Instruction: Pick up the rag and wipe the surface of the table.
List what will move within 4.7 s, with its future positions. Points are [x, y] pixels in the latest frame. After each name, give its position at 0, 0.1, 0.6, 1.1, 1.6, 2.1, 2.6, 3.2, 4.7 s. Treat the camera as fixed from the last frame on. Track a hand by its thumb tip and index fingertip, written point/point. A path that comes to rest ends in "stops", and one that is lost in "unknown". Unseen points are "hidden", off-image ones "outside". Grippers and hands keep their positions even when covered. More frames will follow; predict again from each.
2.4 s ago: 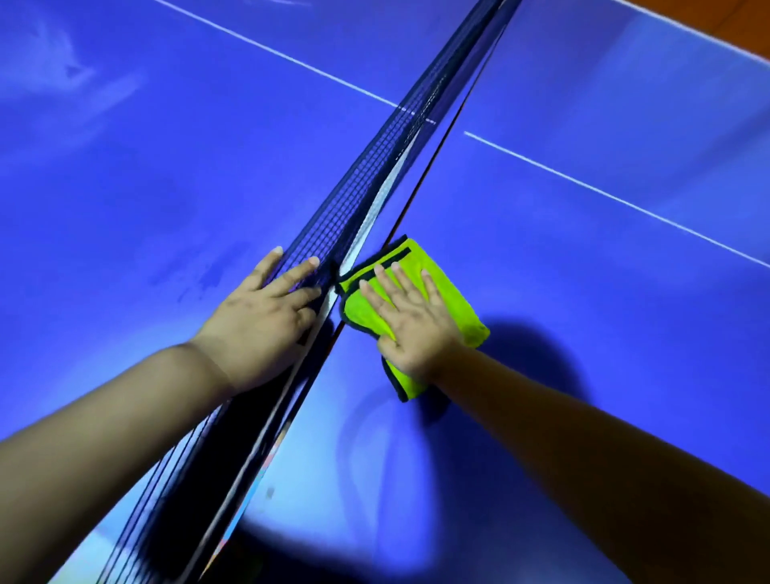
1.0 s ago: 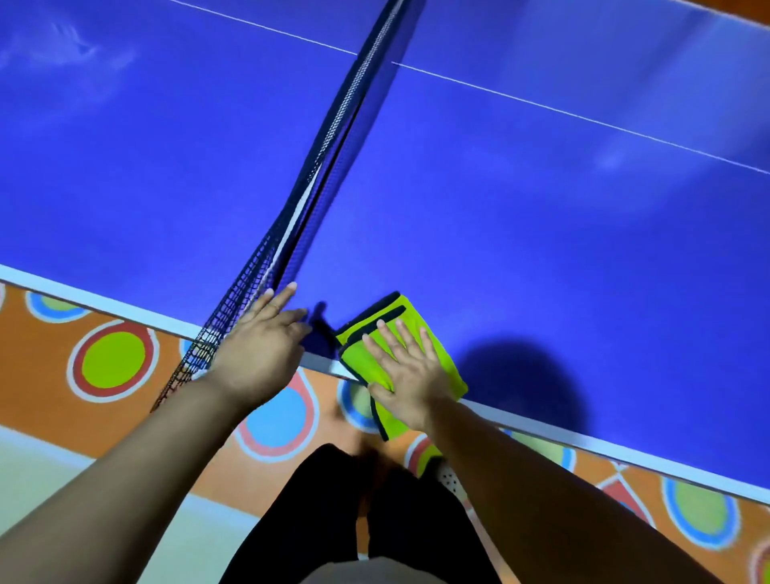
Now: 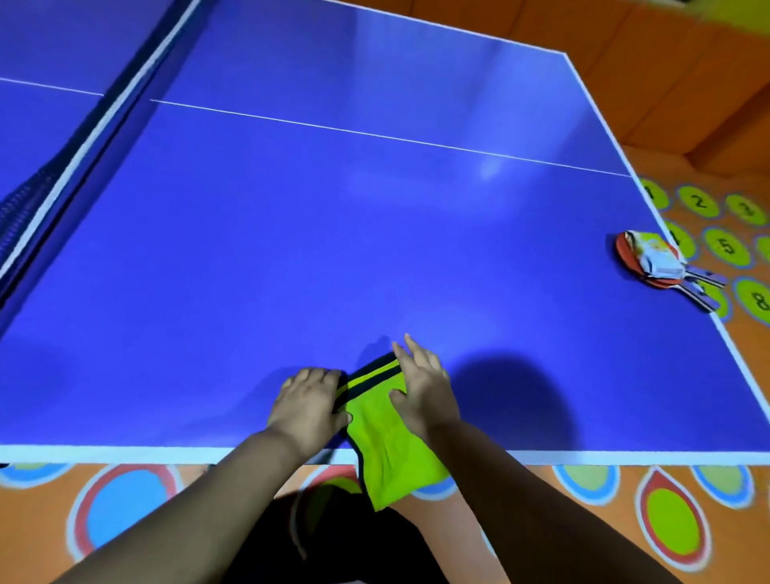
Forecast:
lime green rag with black trim: [387, 431] [389, 430] [320, 340] [246, 374] [247, 386] [74, 351] outside [17, 420] [284, 391]
left hand: [352, 404]/[344, 360] [355, 403]/[344, 361] [275, 319]/[272, 306] [197, 488]/[198, 449] outside outside outside outside [51, 347]/[65, 334]
right hand: [392, 386]/[396, 337] [390, 385]/[397, 332] [346, 306]/[342, 294] [275, 418]/[269, 404] [194, 408]/[227, 367] [1, 377]/[43, 335] outside outside [224, 384]/[277, 351]

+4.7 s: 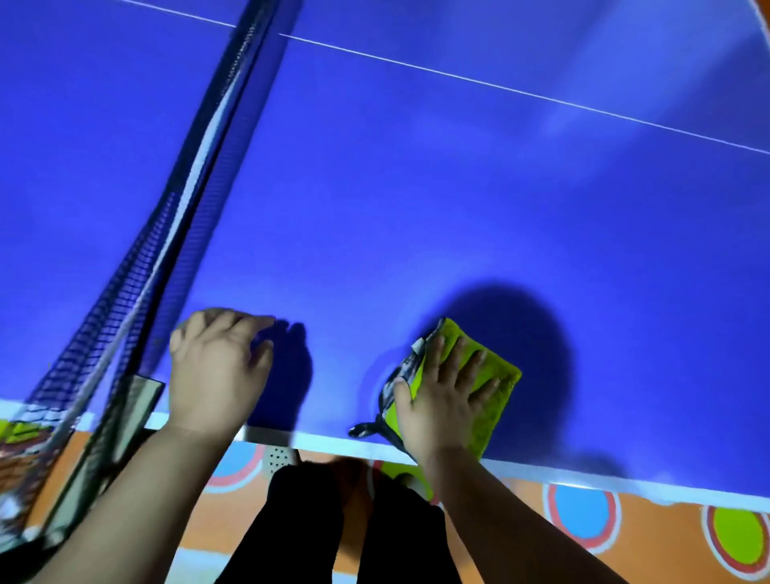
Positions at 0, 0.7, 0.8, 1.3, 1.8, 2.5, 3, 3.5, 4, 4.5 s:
lime green rag with black trim: [454, 397] [187, 303] [189, 304] [272, 300] [476, 289] [381, 273] [218, 224] [370, 203] [512, 219] [355, 173]
left hand: [265, 342]/[265, 324] [76, 333]/[91, 321] [92, 346]/[104, 320] [165, 330]/[174, 302] [312, 318]/[319, 290] [170, 283]/[173, 265] [131, 284]/[134, 269] [284, 253]/[283, 257] [379, 233]/[376, 237] [214, 166]/[212, 156]
right hand: [395, 383]/[437, 349] [129, 324]/[133, 278] [136, 327]/[132, 278] [225, 309]/[223, 258] [435, 287]/[449, 253] [331, 272]/[358, 238] [162, 237]/[169, 196] [335, 211]/[335, 177] [474, 213]/[490, 182] [311, 164]/[340, 135]

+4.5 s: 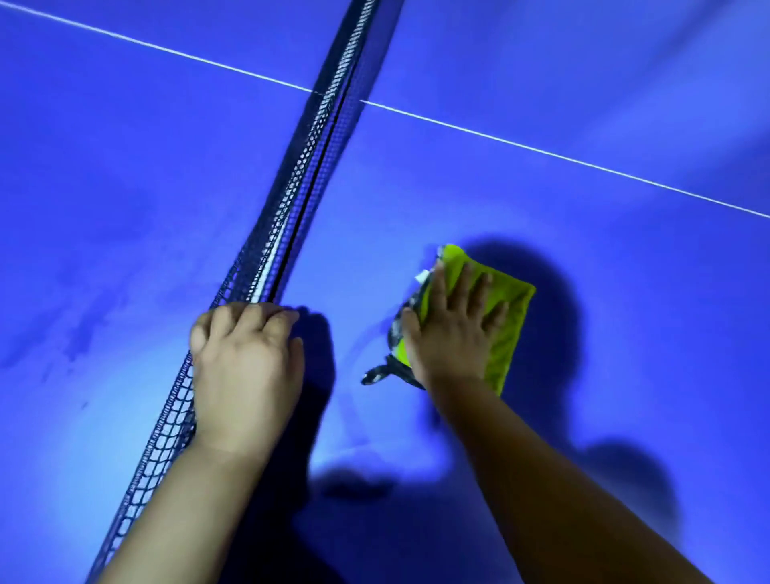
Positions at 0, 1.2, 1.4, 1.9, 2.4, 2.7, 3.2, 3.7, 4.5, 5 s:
lime green rag with black trim: [466, 323] [621, 290] [656, 302] [451, 227] [364, 178] [481, 186] [624, 231] [417, 171] [535, 171] outside
left hand: [291, 343]/[286, 317] [481, 328]/[476, 308] [489, 318]/[485, 297] [314, 238]/[309, 218] [293, 226]/[290, 212] [404, 223]/[400, 208] [462, 227]/[455, 210] [307, 208]/[301, 194] [478, 224]/[471, 210] [711, 280]/[710, 262]
right hand: [407, 308]/[444, 263] [575, 283]/[592, 240] [608, 290]/[637, 251] [403, 217]/[424, 183] [319, 173]/[318, 135] [443, 183]/[450, 138] [579, 222]/[603, 184] [370, 164]/[388, 135] [504, 162]/[509, 122] [748, 228]/[764, 194]

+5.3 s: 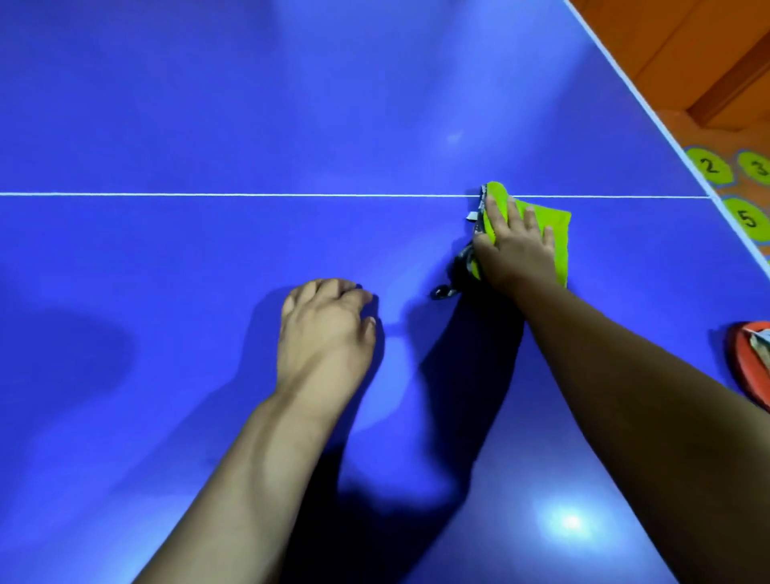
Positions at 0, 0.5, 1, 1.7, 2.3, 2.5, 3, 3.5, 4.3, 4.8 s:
lime green rag with black trim: [521, 243] [410, 295] outside [246, 476] [598, 329] [632, 371] [409, 502] outside outside [679, 436]
left hand: [364, 323]/[363, 301] [145, 442]/[155, 410] outside outside [460, 492]/[445, 455] [432, 538]/[418, 491] outside outside outside outside
right hand: [479, 234]/[492, 195] [353, 290]/[377, 244] outside [175, 529]/[154, 436] [557, 342]/[547, 283] [573, 372]/[584, 315] [332, 527]/[359, 427] outside outside/[355, 563] [639, 465]/[610, 379]

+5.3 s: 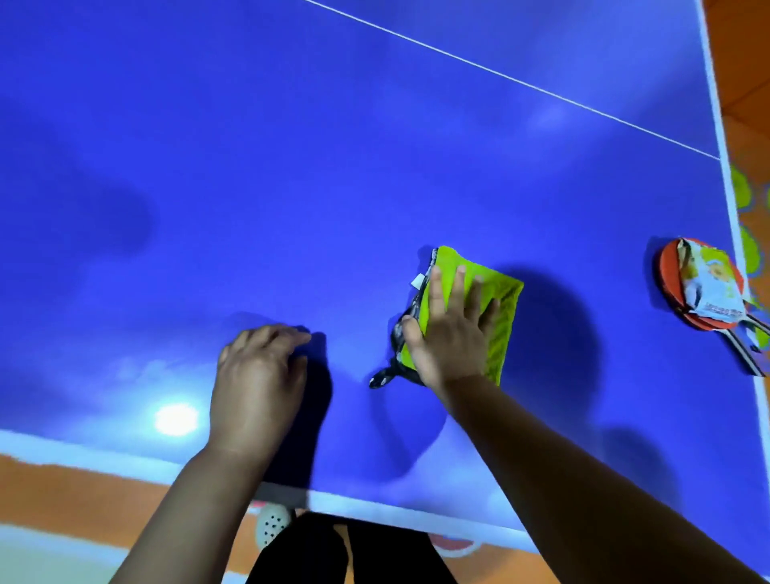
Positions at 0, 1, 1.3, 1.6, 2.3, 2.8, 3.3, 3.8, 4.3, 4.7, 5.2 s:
lime green rag with black trim: [461, 319] [166, 438] [354, 395] [531, 337] [580, 430] [333, 448] [467, 496] [669, 407] [763, 452] [701, 503] [567, 505]
left hand: [295, 363]/[302, 340] [73, 530]/[86, 499] [264, 460]/[267, 430] [440, 422]/[437, 399] [393, 483]/[395, 454] outside/[207, 564] [332, 561]/[336, 530] [606, 493]/[590, 465] [659, 494]/[640, 465] [579, 537]/[562, 508] outside/[502, 566]
right hand: [406, 320]/[436, 272] [122, 497]/[70, 435] [321, 434]/[293, 371] [498, 353]/[488, 296] [523, 426]/[550, 373] [267, 466]/[282, 400] [425, 524]/[408, 462] [638, 411]/[628, 360] [724, 446]/[731, 399] [651, 489]/[670, 438] [525, 533]/[523, 471]

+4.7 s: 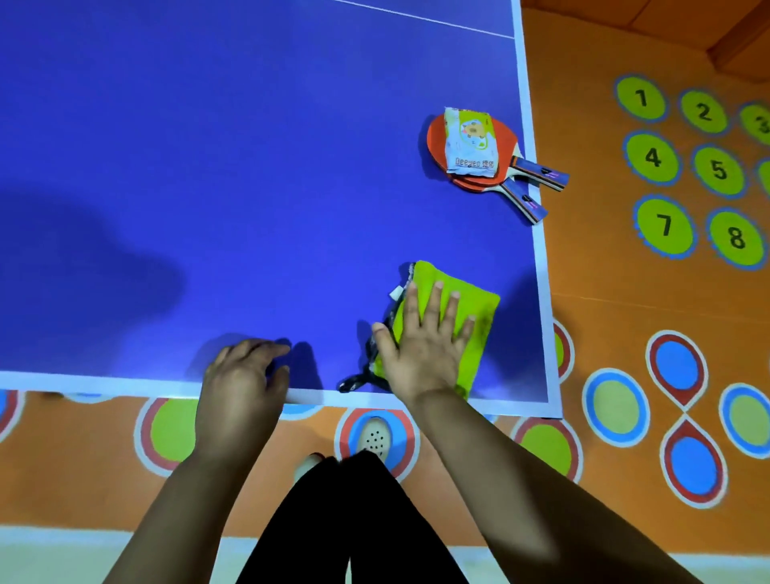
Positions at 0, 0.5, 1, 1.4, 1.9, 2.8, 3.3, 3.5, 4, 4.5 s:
lime green rag with black trim: [436, 331] [300, 351] [496, 384] [555, 383] [644, 344] [717, 84] [645, 31] [587, 27] [497, 69] [430, 69]
left hand: [279, 367]/[282, 350] [206, 429]/[212, 406] [385, 390]/[390, 369] [507, 343]/[488, 308] [633, 306]/[652, 295] [706, 77]/[711, 63] [634, 51]/[640, 36] [569, 41]/[566, 35] [462, 72]/[441, 67] [424, 90]/[409, 88]
right hand: [377, 323]/[415, 281] [251, 380]/[244, 323] [453, 398]/[450, 343] [552, 395]/[534, 342] [656, 324]/[654, 259] [742, 53]/[725, 44] outside outside [505, 81]/[473, 51] [437, 99]/[400, 97]

